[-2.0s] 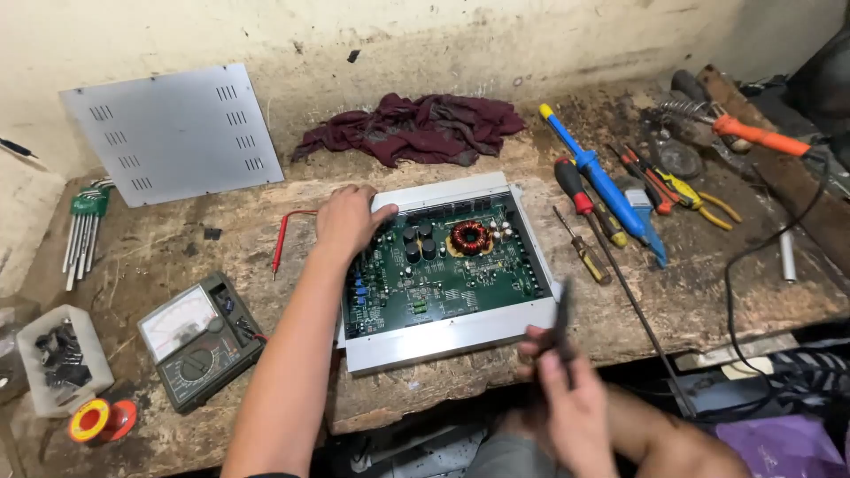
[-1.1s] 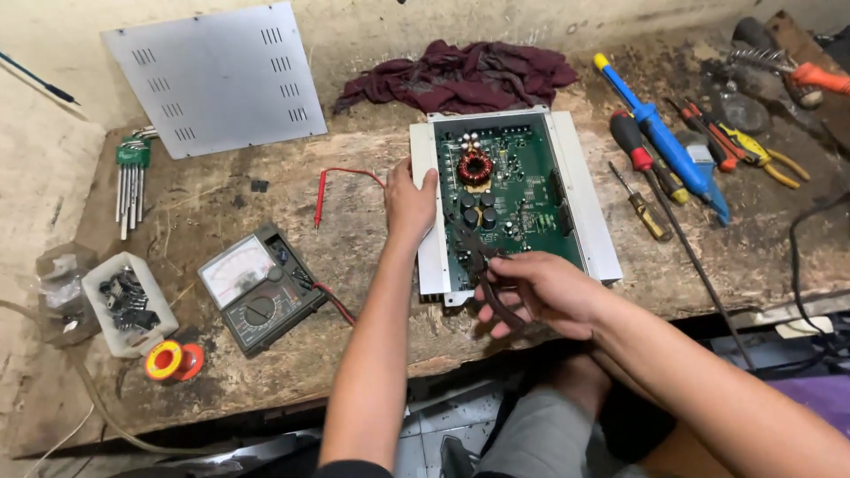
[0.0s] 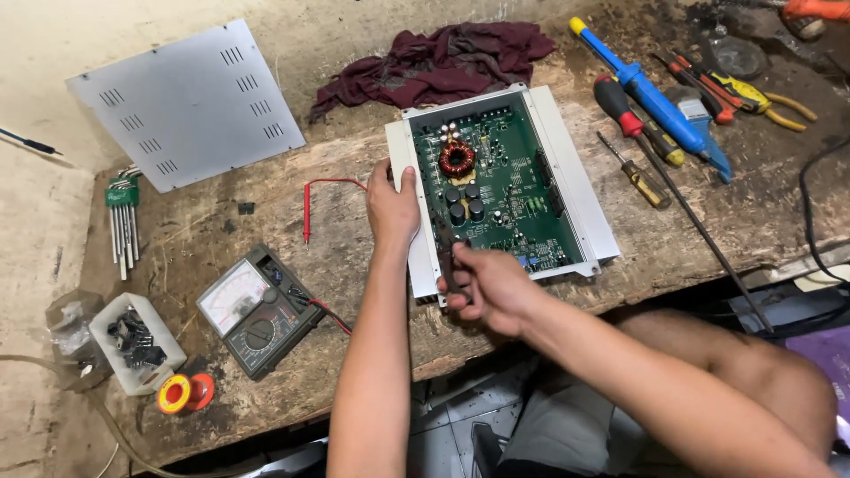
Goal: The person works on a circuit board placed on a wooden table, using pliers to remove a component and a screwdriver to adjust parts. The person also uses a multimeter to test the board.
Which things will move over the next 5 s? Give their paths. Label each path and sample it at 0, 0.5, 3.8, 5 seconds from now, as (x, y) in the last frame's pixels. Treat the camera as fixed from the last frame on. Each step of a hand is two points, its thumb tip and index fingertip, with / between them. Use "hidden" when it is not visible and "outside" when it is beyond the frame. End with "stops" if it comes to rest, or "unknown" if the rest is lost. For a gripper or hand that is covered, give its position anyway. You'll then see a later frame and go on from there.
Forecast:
dark-handled long-nose pliers: (448, 255) (476, 277) (614, 377) (616, 398)
left hand: (408, 173)/(390, 165) (404, 172)/(385, 160) (428, 200)/(402, 180) (449, 245)/(399, 189)
right hand: (456, 245)/(456, 265) (483, 275)/(482, 301) (618, 404)/(616, 402) (617, 417)/(620, 421)

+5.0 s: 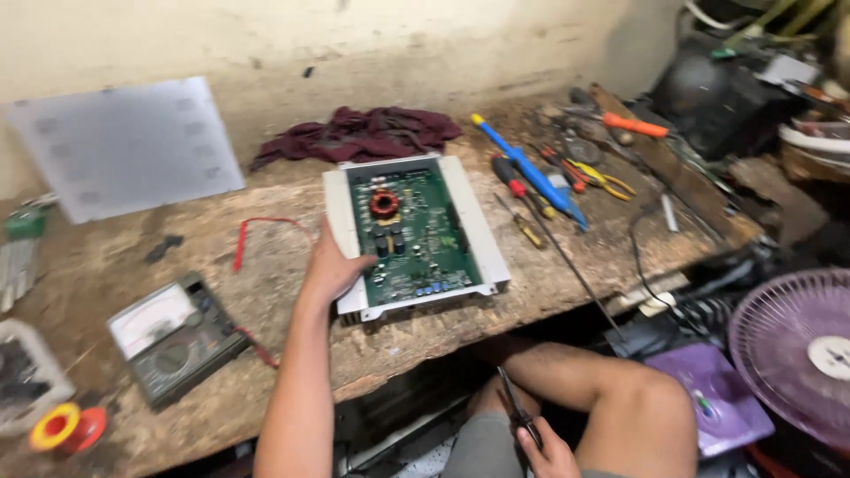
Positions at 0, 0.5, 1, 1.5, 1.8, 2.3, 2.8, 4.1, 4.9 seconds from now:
open silver amplifier with green circuit board: (413, 234) (413, 231) (413, 231) (416, 235) (431, 248) (433, 237) stops
dark-handled long-nose pliers: (519, 414) (526, 418) (534, 381) (526, 276) (544, 224) (515, 179) (489, 192) (458, 210) (460, 211)
left hand: (374, 260)/(334, 213) (369, 258)/(318, 212) (368, 254)/(319, 210) (367, 255)/(326, 214) (433, 300)/(370, 268) (430, 187)/(428, 184) (429, 194)/(422, 194) stops
right hand: (521, 430)/(525, 437) (526, 433)/(526, 430) (526, 399)/(517, 398) (517, 293)/(508, 286) (529, 235)/(528, 240) (500, 193)/(503, 198) (482, 206)/(478, 207) (460, 230)/(471, 225) (465, 235)/(473, 231)

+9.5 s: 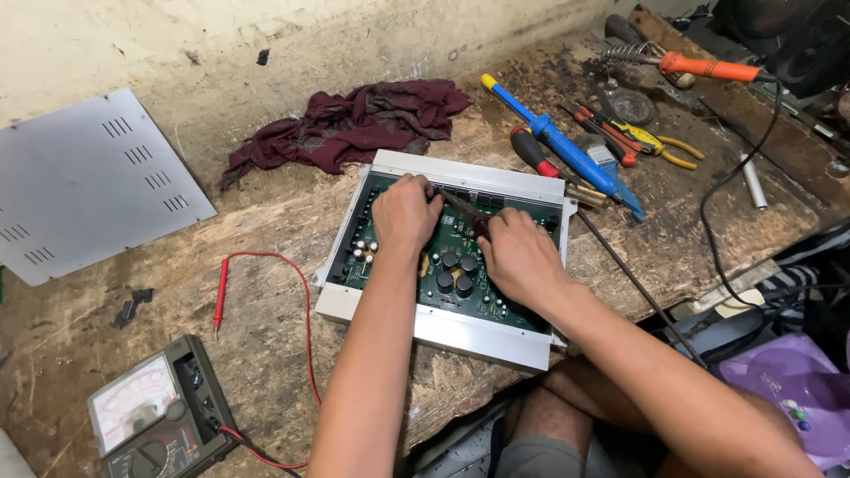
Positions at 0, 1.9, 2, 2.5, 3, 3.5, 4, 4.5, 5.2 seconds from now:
right hand: (482, 241)/(492, 238) (493, 234)/(497, 240) (494, 233)/(496, 234) (490, 230)/(497, 225) (486, 238)/(500, 229) (477, 243)/(494, 236) (486, 241)/(498, 230) (478, 245)/(493, 235) (481, 220)/(503, 228)

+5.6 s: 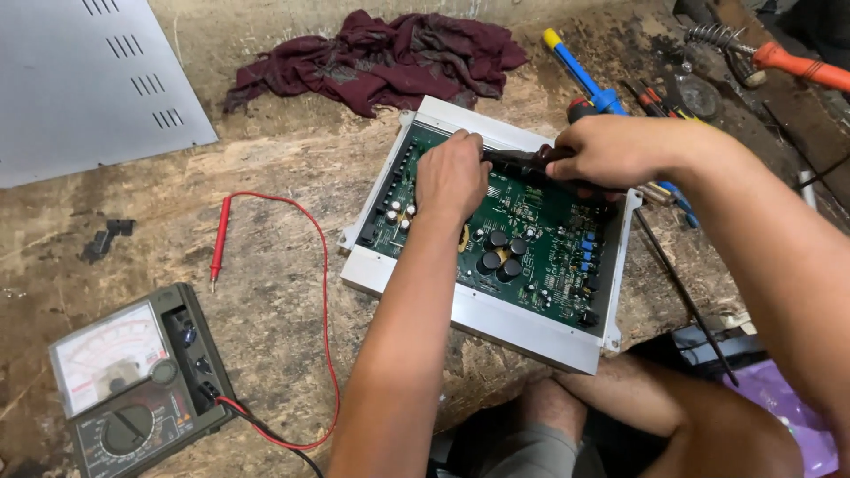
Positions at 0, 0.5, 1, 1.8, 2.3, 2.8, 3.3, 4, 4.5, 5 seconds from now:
dark-handled long-nose pliers: (542, 159) (534, 143) (524, 138) (552, 153) (522, 130) (551, 154) (523, 131) (614, 206) (594, 210) (619, 205)
small black transistor: hidden hidden hidden hidden hidden hidden hidden hidden (495, 138) (514, 102)
left hand: (488, 165)/(476, 164) (487, 164)/(474, 162) (489, 164)/(473, 165) (476, 162)/(472, 166) (480, 162)/(473, 165) (469, 160)/(468, 165) (481, 163)/(473, 170) (485, 150)/(473, 167) (484, 128)/(482, 151) (510, 116)/(507, 120)
right hand: (549, 171)/(568, 183) (546, 152)/(568, 163) (527, 143)/(566, 155) (569, 150)/(572, 168) (522, 129)/(558, 136) (562, 159)/(567, 176) (529, 132)/(549, 144) (605, 235)/(601, 221) (593, 230)/(589, 238) (616, 226)/(599, 234)

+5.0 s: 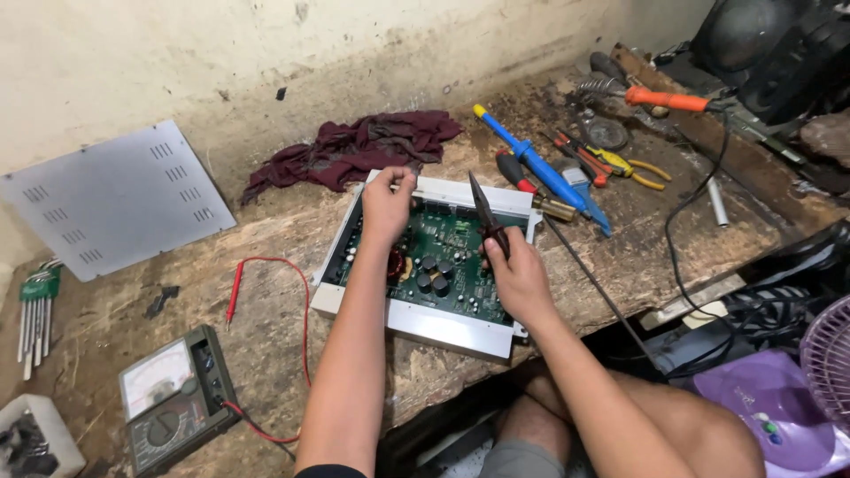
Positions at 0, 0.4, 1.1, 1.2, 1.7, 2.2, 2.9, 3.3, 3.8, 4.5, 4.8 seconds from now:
open silver amplifier with green circuit board: (428, 262) (428, 262) (428, 262) (428, 262) (428, 262) (428, 262) (428, 262) (428, 262) (423, 263) (433, 262) (419, 293)
dark-handled long-nose pliers: (490, 226) (491, 226) (487, 228) (485, 226) (486, 225) (451, 222) (440, 227) (441, 224) (429, 200) (605, 361) (633, 386)
small black transistor: (414, 167) outside hidden hidden hidden hidden hidden hidden hidden hidden hidden
left hand: (413, 177)/(415, 180) outside (407, 197)/(402, 201) (408, 207)/(403, 211) (414, 202)/(413, 212) (371, 190)/(361, 172) (375, 191)/(366, 175) (376, 194)/(366, 176) (376, 195)/(366, 176) (425, 210)/(393, 172) (389, 232)/(347, 211)
right hand: (488, 241)/(484, 249) (490, 239)/(494, 247) (486, 242)/(484, 246) (484, 241)/(482, 246) (484, 242)/(480, 247) (448, 234)/(455, 246) (436, 226)/(445, 239) (437, 223)/(447, 243) (426, 194)/(443, 211) (619, 370)/(594, 380) (633, 403)/(616, 392)

